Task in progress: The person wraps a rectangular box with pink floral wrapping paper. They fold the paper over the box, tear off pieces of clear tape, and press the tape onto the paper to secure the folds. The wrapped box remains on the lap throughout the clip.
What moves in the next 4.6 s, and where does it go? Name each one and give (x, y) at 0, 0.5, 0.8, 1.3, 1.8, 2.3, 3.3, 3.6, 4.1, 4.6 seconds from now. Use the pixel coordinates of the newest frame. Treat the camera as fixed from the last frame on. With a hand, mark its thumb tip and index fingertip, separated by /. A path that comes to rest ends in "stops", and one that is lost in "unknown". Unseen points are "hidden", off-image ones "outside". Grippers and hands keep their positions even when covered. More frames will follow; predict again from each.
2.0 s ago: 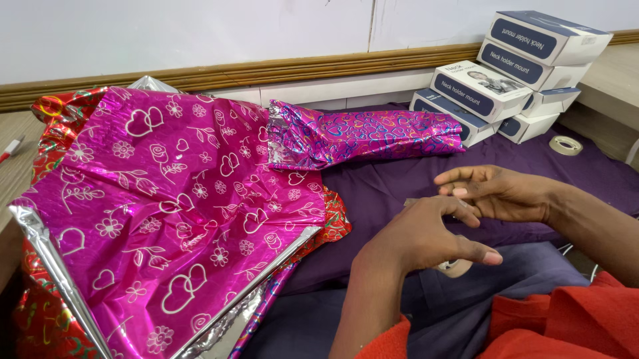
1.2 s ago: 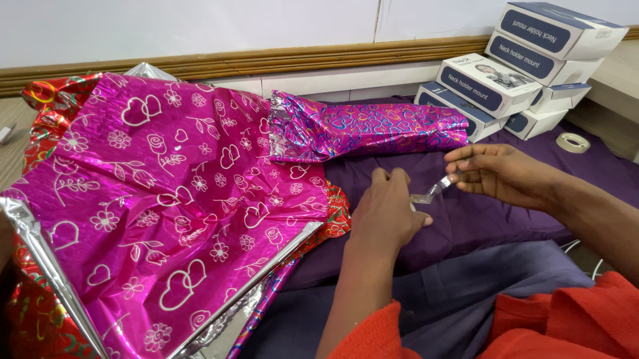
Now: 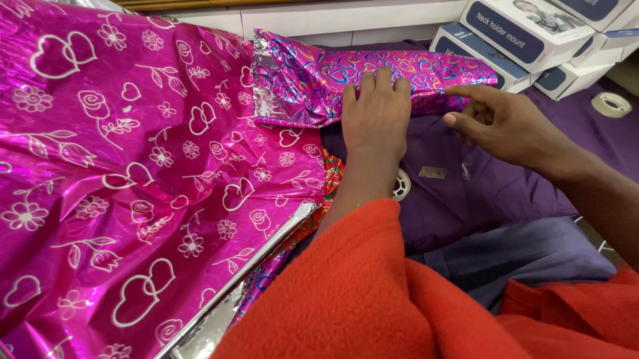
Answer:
box wrapped in pink heart-patterned foil: (377, 82) (375, 83) (374, 84) (379, 86) (385, 79) (386, 75) (388, 71) (387, 70) (379, 69) (377, 69)
strip of clear tape: (465, 165) hidden hidden hidden hidden (484, 127) (476, 93) (477, 90) (467, 80) (436, 47)
left hand: (389, 120)/(397, 85) (391, 91)/(394, 88) (397, 84)/(397, 73) (390, 80)/(398, 73) (401, 59)/(407, 55) (399, 52)/(402, 50) (414, 46)/(418, 39) (421, 73)/(408, 46) (384, 75)/(397, 50) (378, 77)/(389, 52)
right hand: (448, 120)/(445, 94) (432, 122)/(437, 77) (426, 101)/(438, 88) (429, 93)/(442, 74) (445, 60)/(442, 43) (434, 91)/(428, 54) (424, 85)/(420, 46) (428, 82)/(424, 46) (433, 70)/(424, 43) (454, 31)/(446, 30)

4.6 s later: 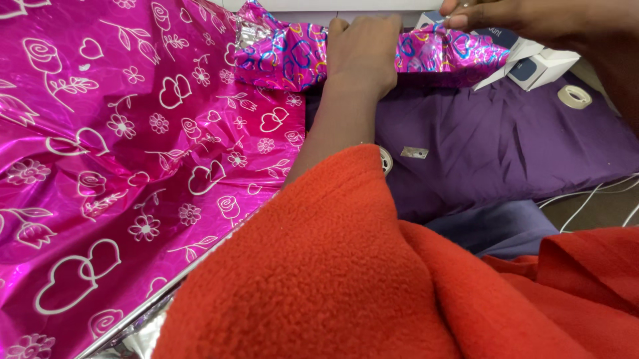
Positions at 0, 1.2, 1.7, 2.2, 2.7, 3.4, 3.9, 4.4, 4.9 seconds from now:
box wrapped in pink heart-patterned foil: (377, 54) (384, 52) (383, 53) (384, 53) (386, 54) (386, 54) (391, 60) stops
strip of clear tape: (439, 35) (426, 18) (423, 9) (430, 2) (424, 9) hidden hidden hidden hidden
left hand: (377, 63)/(391, 38) (452, 42)/(412, 26) (436, 31)/(399, 51) (435, 53)/(405, 42) (455, 40)/(406, 43) (432, 47)/(413, 39) (436, 48)/(408, 20) (437, 45)/(418, 29) (431, 42)/(411, 26)
right hand: (460, 18)/(451, 17) (426, 32)/outside (419, 29)/outside (429, 4)/outside (423, 25)/outside (418, 18)/outside (419, 36)/(404, 30) (417, 47)/(408, 47) (417, 45)/(406, 49)

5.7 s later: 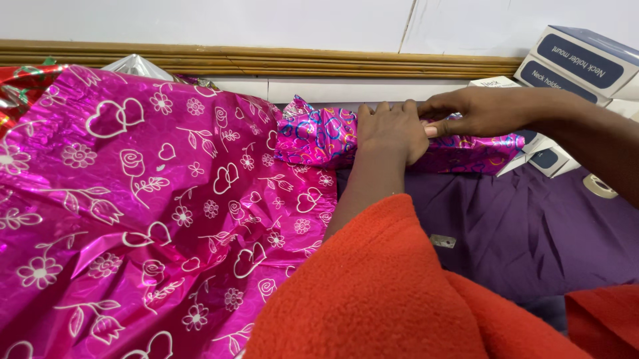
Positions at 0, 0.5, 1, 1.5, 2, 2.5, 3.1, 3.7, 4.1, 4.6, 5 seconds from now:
box wrapped in pink heart-patterned foil: (399, 142) (402, 145) (399, 156) (386, 167) stops
clear tape roll with white core: hidden hidden (399, 249) (398, 248) (396, 246) (452, 190) (475, 168) (485, 187) (494, 188) (503, 187) (485, 179)
left hand: (430, 126)/(407, 112) (444, 124)/(411, 130) (389, 186)/(395, 143) (409, 235)/(398, 210) (398, 271)/(393, 257) (454, 207)/(446, 196) (481, 192)/(475, 179) (496, 196)/(486, 172) (513, 199)/(500, 178) (529, 223)/(523, 193) (498, 211)/(461, 172)
right hand: (426, 134)/(416, 107) (428, 161)/(446, 142) (435, 185)/(419, 129) (431, 261)/(418, 227) (441, 251)/(431, 227) (480, 203)/(457, 180) (506, 174)/(491, 169) (506, 196)/(490, 173) (522, 188)/(494, 185) (542, 169)/(496, 164) (524, 183)/(489, 164)

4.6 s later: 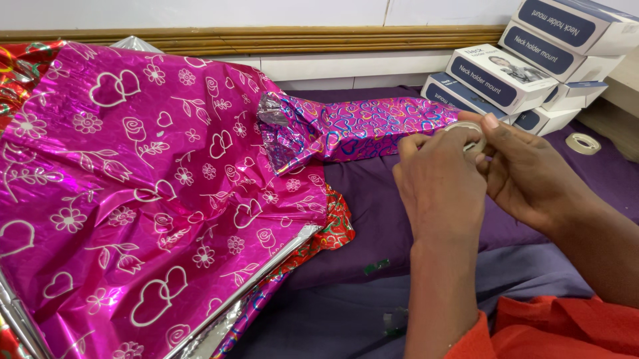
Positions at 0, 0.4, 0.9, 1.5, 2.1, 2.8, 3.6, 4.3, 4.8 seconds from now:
clear tape roll with white core: (464, 138) (449, 132) (446, 127) (445, 127) (441, 129) (450, 128) (467, 129) (453, 139) (440, 141)
left hand: (479, 158)/(474, 135) (453, 150)/(423, 122) (447, 146)/(422, 116) (421, 136)/(417, 134) (435, 140)/(402, 120) (463, 126)/(432, 121) (476, 138)/(450, 105) (458, 170)/(452, 165) (451, 159)/(439, 127)
right hand: (490, 115)/(457, 117) (476, 127)/(451, 117) (472, 130)/(455, 121) (473, 129)/(468, 129) (460, 144)/(454, 115) (485, 130)/(473, 118) (483, 134)/(465, 120) (466, 141)/(449, 155) (462, 151)/(444, 158)

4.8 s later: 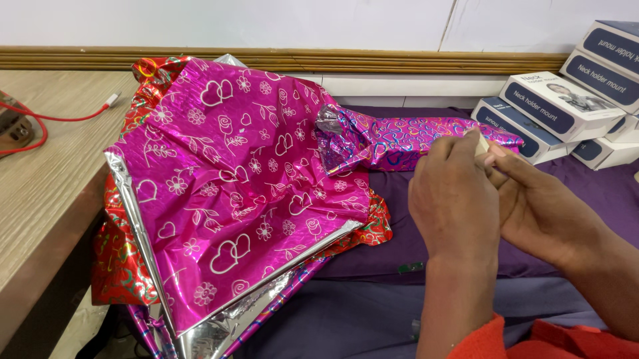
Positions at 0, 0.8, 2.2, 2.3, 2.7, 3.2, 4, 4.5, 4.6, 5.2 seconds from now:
clear tape roll with white core: (480, 146) (480, 160) hidden hidden hidden hidden (496, 185) (494, 192) stops
left hand: (482, 156)/(474, 129) (470, 158)/(471, 145) (485, 179)/(482, 174) (481, 181)/(478, 173) (480, 191)/(474, 176) (484, 196)/(481, 188) (482, 199)/(475, 188) (473, 195)/(461, 188) (473, 186)/(468, 180) (488, 215)/(474, 192)
right hand: (500, 155)/(482, 160) (493, 156)/(469, 160) (509, 176)/(489, 184) (503, 175)/(485, 187) (502, 182)/(485, 193) (502, 184)/(487, 196) (504, 186)/(485, 196) (508, 188)/(490, 192) (508, 188)/(490, 190) (503, 190)/(483, 193)

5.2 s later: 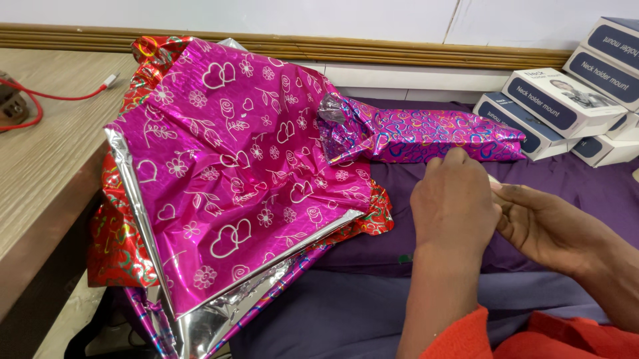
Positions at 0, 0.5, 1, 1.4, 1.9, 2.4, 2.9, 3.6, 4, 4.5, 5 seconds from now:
clear tape roll with white core: (493, 183) (480, 182) (476, 188) (474, 194) (481, 200) (474, 201) (467, 202) (487, 185) (497, 176) (498, 178) (498, 167)
left hand: (489, 206)/(475, 183) (469, 191)/(456, 178) (469, 196)/(466, 183) (472, 203)/(459, 190) (470, 186)/(454, 188) (465, 192)/(442, 189) (445, 189)/(449, 203) (493, 175)/(463, 182) (507, 168)/(478, 173) (505, 183)/(490, 162) (514, 146)/(509, 137)
right hand: (503, 184)/(483, 186) (491, 186)/(468, 186) (489, 189)/(472, 189) (488, 190)/(467, 192) (497, 185)/(484, 189) (471, 218)/(463, 190) (486, 211)/(477, 188) (485, 203)/(492, 178) (512, 182)/(499, 179) (527, 160)/(515, 161) (522, 155)/(503, 160)

